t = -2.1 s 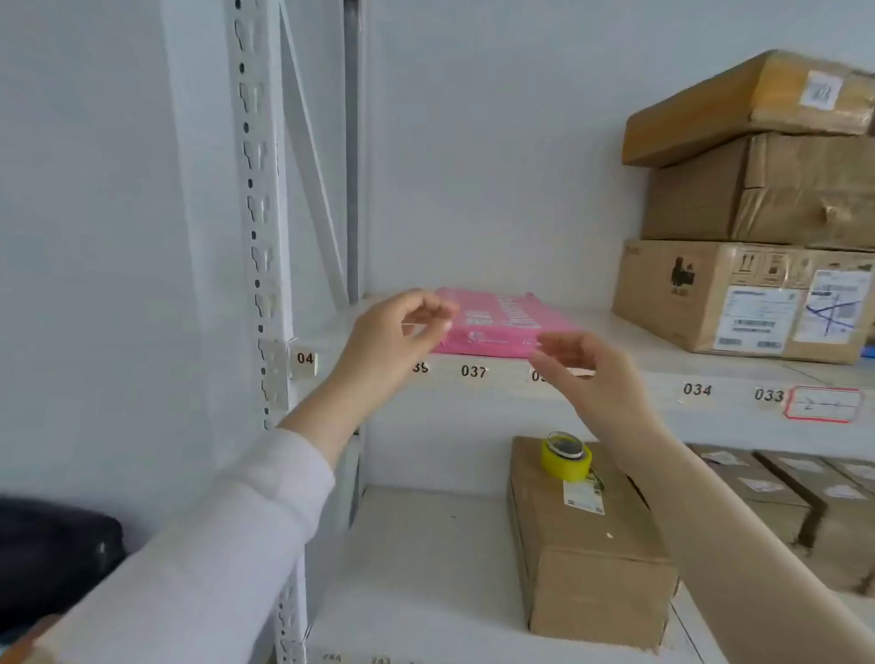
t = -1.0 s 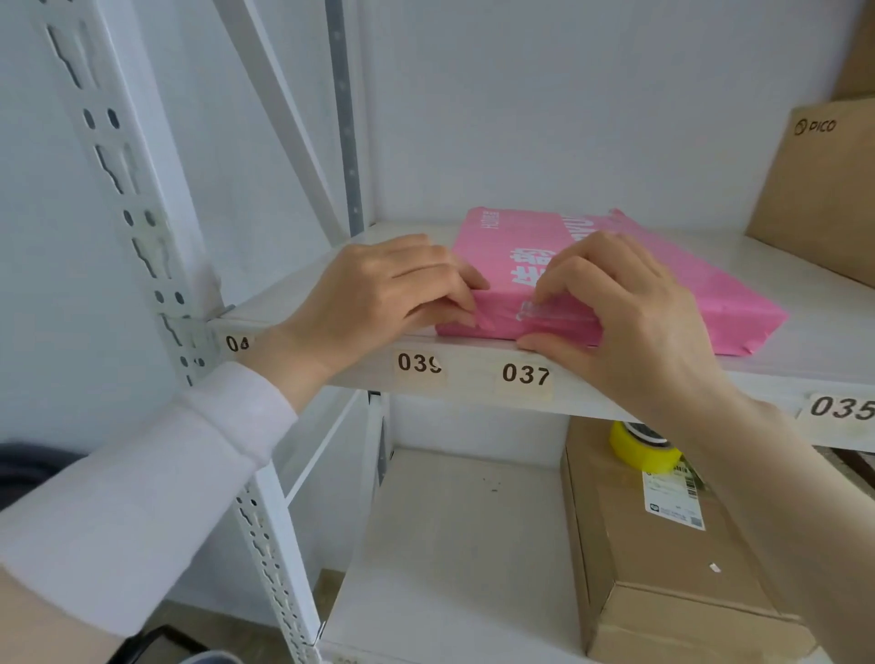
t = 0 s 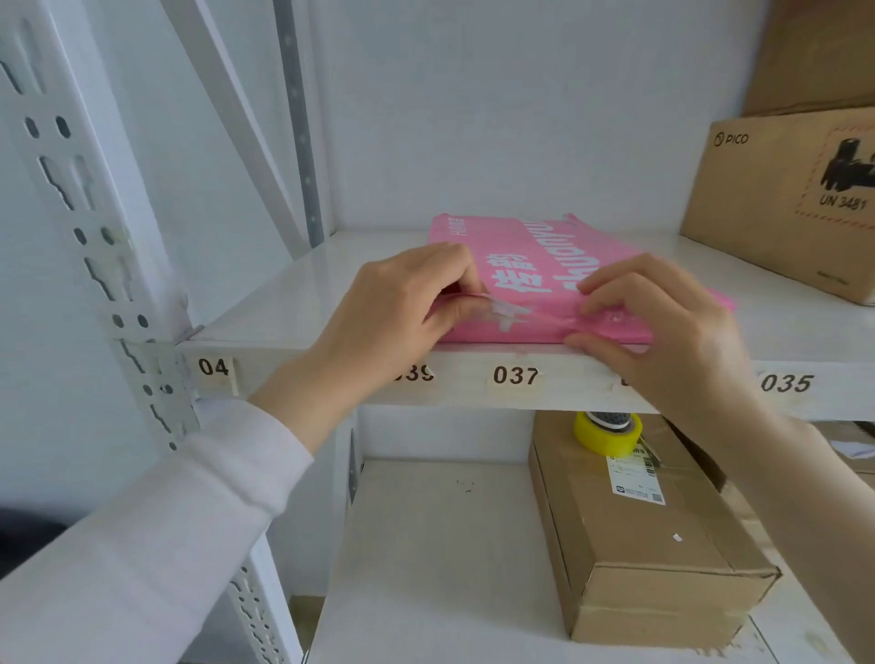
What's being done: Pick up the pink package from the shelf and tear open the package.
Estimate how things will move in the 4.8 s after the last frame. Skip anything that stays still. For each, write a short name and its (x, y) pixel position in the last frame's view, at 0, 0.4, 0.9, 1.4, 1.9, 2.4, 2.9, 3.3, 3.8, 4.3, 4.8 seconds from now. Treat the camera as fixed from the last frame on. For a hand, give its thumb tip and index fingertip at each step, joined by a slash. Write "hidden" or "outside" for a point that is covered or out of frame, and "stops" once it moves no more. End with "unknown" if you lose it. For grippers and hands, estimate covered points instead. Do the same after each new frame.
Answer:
pink paper package: (547, 274) (552, 274) (581, 274) (574, 263) (578, 267) (582, 263) (587, 261) (593, 262) (590, 263) stops
left hand: (489, 292)/(461, 294) (537, 326)/(519, 302) (566, 300)/(540, 303) (624, 328)/(606, 313) (641, 311)/(610, 308) (670, 332)/(630, 295) (675, 289)/(632, 295) (694, 276)/(638, 270) (690, 302)/(687, 305) (698, 323)/(667, 323) (691, 330)/(667, 332)
right hand: (563, 326)/(584, 310) (586, 302)/(599, 305) (618, 336)/(627, 310) (633, 310)/(638, 299) (678, 308)/(682, 298) (674, 299)/(684, 294) (681, 292)/(702, 297) (670, 310)/(694, 289) (698, 312)/(725, 280) (714, 330)/(740, 348) (739, 320)/(755, 331)

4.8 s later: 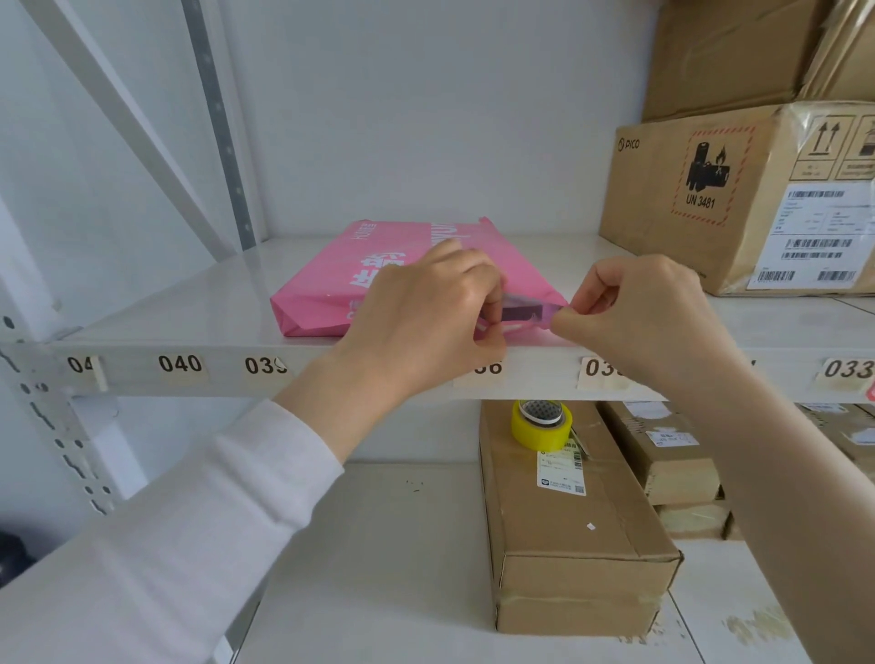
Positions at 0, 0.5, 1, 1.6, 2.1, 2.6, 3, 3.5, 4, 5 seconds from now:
pink paper package: (418, 266) (419, 262) (419, 263) (424, 270) (403, 265) (402, 267) (386, 268) (388, 269) (391, 276) (399, 278)
left hand: (496, 318)/(488, 322) (517, 315)/(505, 321) (516, 325)/(501, 330) (403, 312)/(399, 299) (396, 296)/(384, 301) (405, 291)/(387, 269) (341, 289)/(332, 291) (321, 305)/(314, 286) (299, 300)/(294, 300) (284, 308)/(285, 305)
right hand: (555, 310)/(568, 320) (544, 304)/(544, 309) (562, 311)/(585, 323) (516, 332)/(494, 309) (440, 289)/(458, 293) (431, 263)/(446, 257) (394, 285)/(386, 269) (371, 258)/(370, 257) (331, 310)/(349, 312) (340, 307)/(348, 314)

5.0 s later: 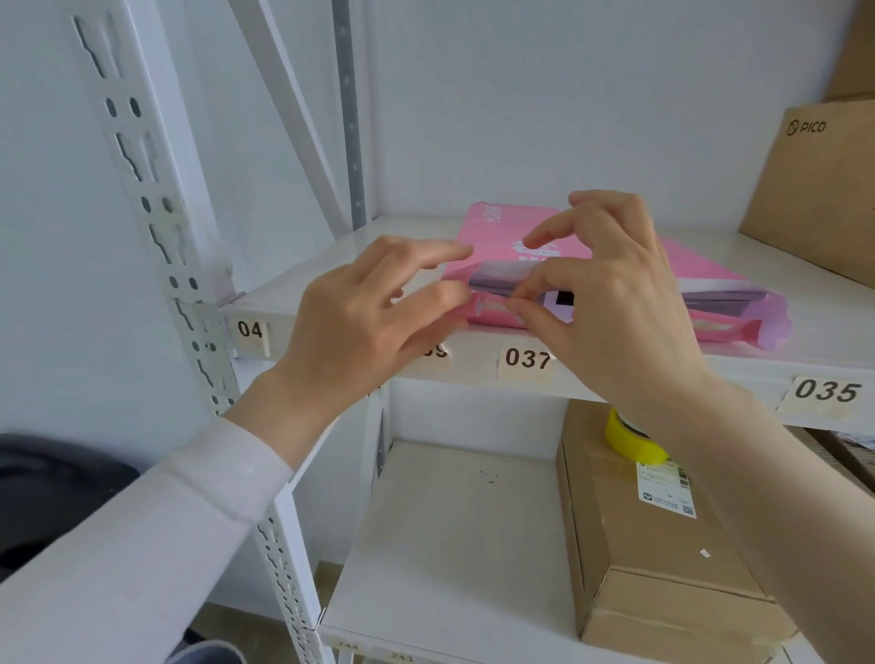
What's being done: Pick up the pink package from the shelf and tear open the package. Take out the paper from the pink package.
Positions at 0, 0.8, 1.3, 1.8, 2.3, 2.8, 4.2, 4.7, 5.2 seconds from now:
pink paper package: (595, 267) (598, 266) (604, 264) (595, 263) (591, 257) (600, 257) (590, 245) (584, 257) (584, 257)
stack of white paper: (602, 292) (602, 292) (602, 292) (602, 292) (602, 292) (628, 298) (615, 282) (648, 308) (659, 378)
left hand: (463, 291)/(460, 287) (493, 283)/(477, 287) (484, 282)/(461, 297) (434, 307)/(424, 310) (530, 316)/(510, 331) (537, 295)/(548, 283) (534, 269)/(530, 279) (543, 281)/(529, 295) (541, 348)/(465, 342)
right hand: (518, 294)/(522, 302) (512, 289)/(518, 296) (517, 291)/(520, 298) (517, 297)/(529, 313) (656, 328)/(654, 310) (684, 326)/(663, 309) (686, 254)/(685, 280) (699, 281)/(696, 292) (774, 392)/outside

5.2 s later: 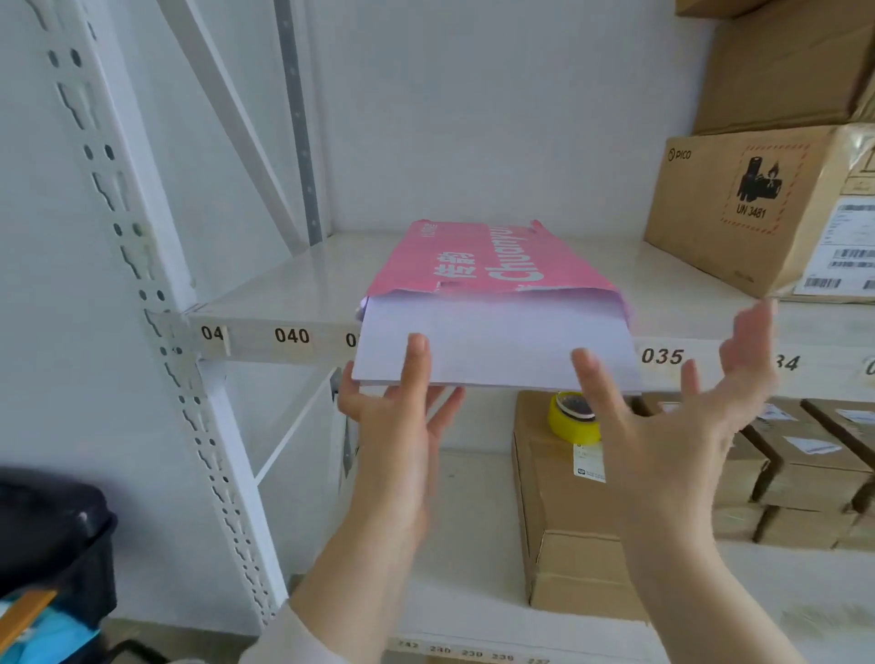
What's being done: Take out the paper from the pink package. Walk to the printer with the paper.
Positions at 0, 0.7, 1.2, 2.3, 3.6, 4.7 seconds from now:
stack of white paper: (495, 338) (483, 353) (479, 479) hidden hidden hidden
left hand: (428, 325)/(389, 331) (443, 338)/(448, 321) (436, 468)/(433, 436) outside unknown
right hand: (568, 343)/(725, 289) (532, 354)/(524, 347) (552, 493)/(554, 467) unknown

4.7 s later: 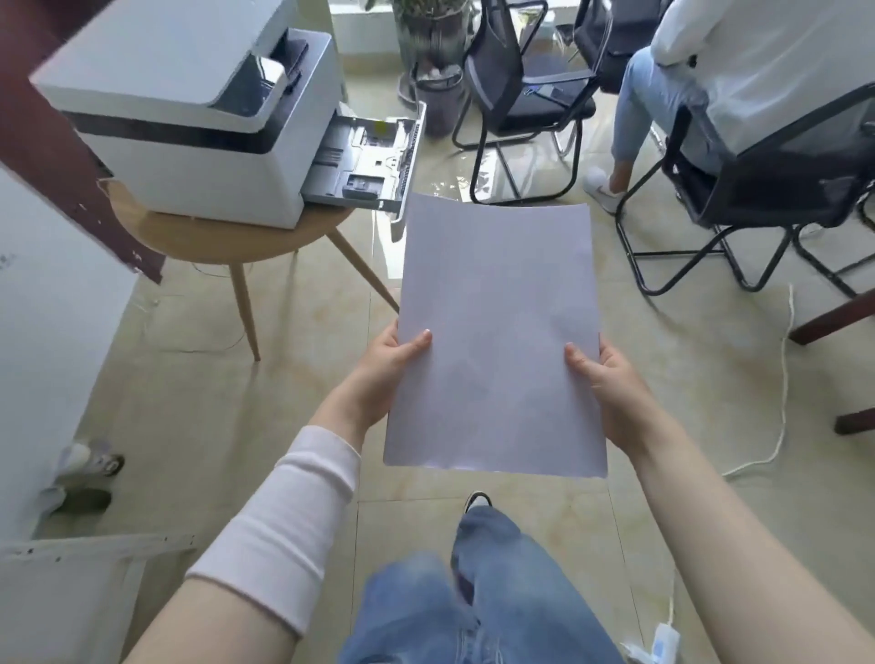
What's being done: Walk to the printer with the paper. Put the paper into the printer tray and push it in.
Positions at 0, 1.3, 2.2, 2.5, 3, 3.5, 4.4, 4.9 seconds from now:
stack of white paper: (498, 335) (479, 35) (417, 57) (431, 91) (419, 138) (380, 158) (361, 158) (361, 160)
left hand: (432, 333)/(438, 315) (447, 35)/(444, 37) (399, 63)/(389, 67) (422, 103)/(409, 110) (408, 154)/(399, 167) (361, 166)/(360, 198) (368, 181)/(373, 186) (370, 183)/(362, 198)
right hand: (564, 344)/(554, 326) (515, 22)/(508, 24) (434, 36)/(428, 39) (440, 63)/(433, 71) (422, 106)/(418, 115) (380, 129)/(377, 137) (375, 134)/(372, 134) (377, 134)/(369, 132)

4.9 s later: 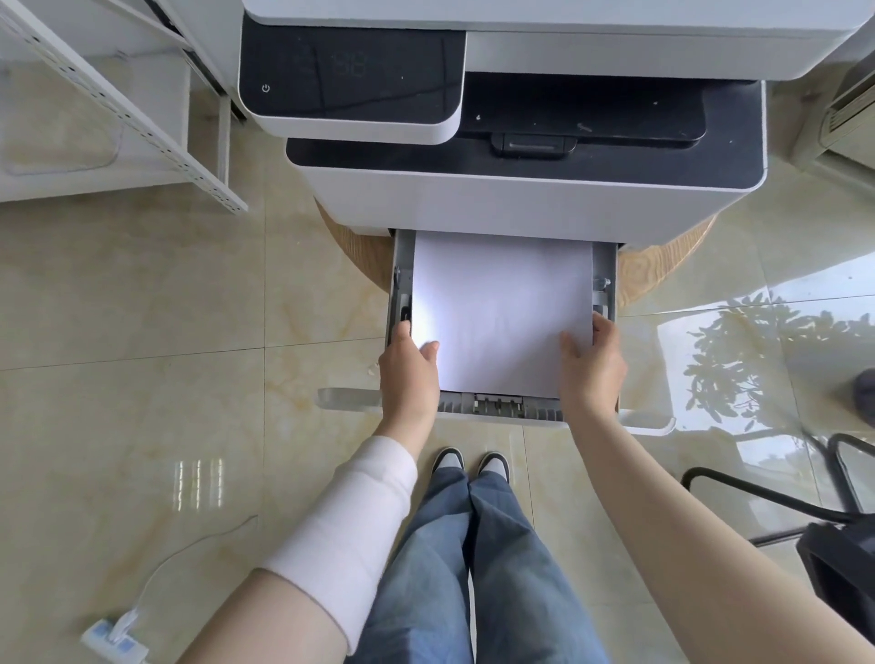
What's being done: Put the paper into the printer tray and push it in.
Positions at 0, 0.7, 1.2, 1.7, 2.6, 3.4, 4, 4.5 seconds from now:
gray printer paper tray: (500, 329) (500, 329) (500, 329) (500, 329) (500, 329) (500, 329) (500, 329) (522, 401)
left hand: (427, 340)/(407, 327) (457, 360)/(390, 305) (491, 388)/(395, 314) (465, 362)/(377, 319) (390, 328)/(394, 308) (397, 323)/(398, 305) (420, 419)/(376, 360) (402, 408)/(375, 382)
right hand: (572, 335)/(590, 314) (542, 370)/(620, 329) (497, 389)/(609, 339) (512, 378)/(612, 333) (607, 336)/(606, 325) (607, 332)/(604, 325) (567, 439)/(624, 385) (580, 430)/(667, 377)

